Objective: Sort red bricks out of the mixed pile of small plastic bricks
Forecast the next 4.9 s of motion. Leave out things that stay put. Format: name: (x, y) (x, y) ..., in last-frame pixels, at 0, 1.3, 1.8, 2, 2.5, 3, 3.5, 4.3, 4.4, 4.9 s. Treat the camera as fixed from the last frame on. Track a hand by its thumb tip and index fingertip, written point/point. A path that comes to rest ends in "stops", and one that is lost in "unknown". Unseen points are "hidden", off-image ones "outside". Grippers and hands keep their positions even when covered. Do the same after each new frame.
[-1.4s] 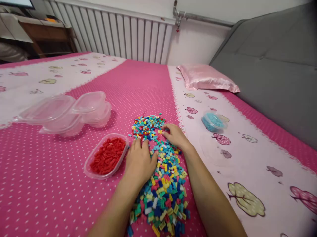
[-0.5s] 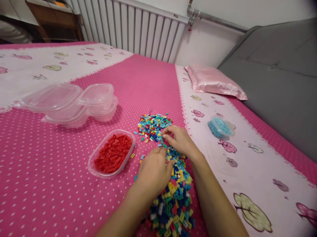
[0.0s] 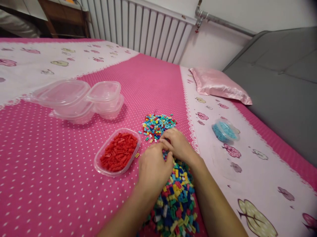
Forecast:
small red brick: hidden hidden hidden hidden hidden (159, 134) (156, 134) (171, 119) (172, 120) (165, 139)
left hand: (169, 153)/(169, 152) (160, 144)/(169, 144) (155, 143)/(163, 141) (154, 143)/(162, 142) (154, 144)/(161, 144) stops
right hand: (160, 139)/(160, 142) (178, 129)/(179, 129) (182, 135)/(180, 130) (178, 127)/(173, 123) (162, 136)/(157, 130) (164, 135)/(161, 134) (162, 135)/(156, 134) (179, 126)/(174, 121) (181, 127)/(175, 123) (176, 137)/(171, 134)

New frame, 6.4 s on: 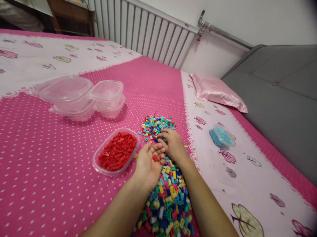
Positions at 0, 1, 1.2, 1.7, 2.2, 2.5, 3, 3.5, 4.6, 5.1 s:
small red brick: hidden (162, 131) (167, 130) (170, 141) hidden hidden hidden hidden hidden hidden
small red brick: hidden hidden hidden hidden hidden (153, 138) (156, 137) (163, 130) hidden hidden
right hand: (159, 139)/(157, 137) (165, 132)/(164, 131) (171, 132)/(169, 130) (177, 141)/(173, 140) (163, 137)/(157, 133) (155, 141)/(152, 138) (158, 138)/(156, 138) (166, 132)/(164, 130) (170, 135)/(168, 133) (156, 140)/(155, 138)

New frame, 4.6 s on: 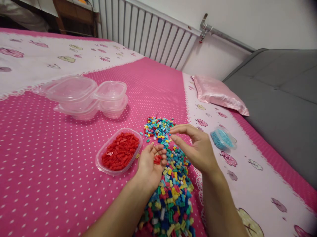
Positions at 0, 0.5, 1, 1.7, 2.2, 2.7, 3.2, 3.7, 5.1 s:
handful of red bricks: (157, 160) (157, 160) (157, 160) (157, 160) (157, 160) (157, 160) (157, 158) (159, 160) (171, 167)
left hand: (155, 145)/(162, 146) (155, 145)/(161, 146) (154, 146)/(160, 148) (154, 145)/(160, 146) (155, 145)/(161, 146) (155, 146)/(161, 144) (155, 146)/(159, 146) (161, 141)/(161, 154) (176, 155)/(175, 168)
right hand: (174, 136)/(171, 134) (158, 141)/(157, 138) (170, 139)/(168, 137) (162, 139)/(157, 135) (158, 142)/(158, 141) (172, 135)/(171, 132) (177, 131)/(172, 123) (152, 143)/(146, 130) (155, 141)/(153, 137)

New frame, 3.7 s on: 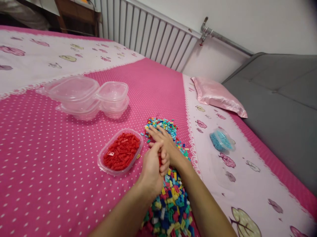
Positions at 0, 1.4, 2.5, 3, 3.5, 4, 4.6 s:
handful of red bricks: (160, 160) (172, 167) (169, 167) (165, 165) (163, 163) (168, 166) (171, 171)
small red brick: hidden hidden (159, 140) (173, 131) (185, 140) hidden hidden
left hand: (162, 142)/(162, 155) (177, 155)/(176, 168) (174, 153)/(174, 165) (165, 152)/(170, 153) (162, 149)/(168, 149) (170, 149)/(175, 157) (180, 155)/(181, 167)
right hand: (153, 144)/(147, 130) (155, 142)/(153, 137) (161, 143)/(158, 143) (175, 133)/(172, 131) (184, 143)/(180, 139) (168, 134)/(164, 131) (153, 144)/(153, 142)

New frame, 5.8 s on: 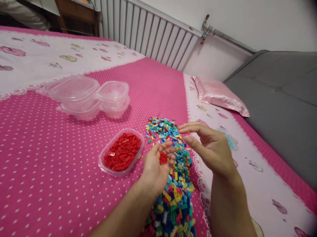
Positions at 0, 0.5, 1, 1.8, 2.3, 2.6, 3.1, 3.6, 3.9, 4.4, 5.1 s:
small red brick: hidden hidden (168, 141) (166, 138) (180, 132) hidden hidden hidden hidden hidden hidden
left hand: (161, 144)/(169, 143) (162, 145)/(163, 153) (161, 145)/(164, 154) (160, 146)/(163, 153) (159, 147)/(168, 145) (158, 146)/(167, 145) (163, 143)/(170, 150) (166, 144)/(172, 152) (169, 144)/(174, 153) (162, 145)/(169, 151) (161, 145)/(164, 151)
right hand: (184, 137)/(180, 133) (173, 135)/(168, 133) (169, 139)/(168, 138) (169, 139)/(168, 138) (181, 135)/(181, 132) (185, 137)/(183, 134) (153, 143)/(147, 134) (153, 142)/(147, 137) (152, 146)/(149, 142) (167, 133)/(168, 129) (174, 131)/(173, 125)

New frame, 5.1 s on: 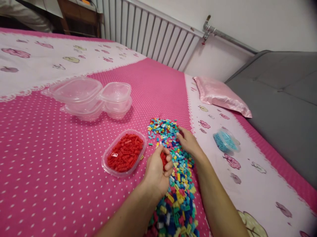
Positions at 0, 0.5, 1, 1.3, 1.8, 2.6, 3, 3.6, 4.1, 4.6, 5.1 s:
small red brick: hidden (164, 138) (163, 138) (167, 136) (177, 129) hidden hidden hidden hidden hidden hidden
left hand: (163, 146)/(167, 152) (164, 147)/(168, 153) (169, 149)/(174, 155) (169, 150)/(173, 155) (164, 147)/(170, 150) (163, 147)/(170, 149) (163, 147)/(168, 152) (164, 148)/(168, 152) (163, 147)/(172, 148) (162, 147)/(171, 145) (164, 147)/(169, 150)
right hand: (176, 132)/(175, 126) (175, 144)/(169, 143) (166, 140)/(161, 136) (168, 138)/(167, 137) (180, 131)/(178, 130) (186, 132)/(181, 131) (166, 138)/(163, 133) (168, 138)/(166, 136) (175, 131)/(173, 129) (190, 132)/(188, 127) (183, 131)/(179, 127)

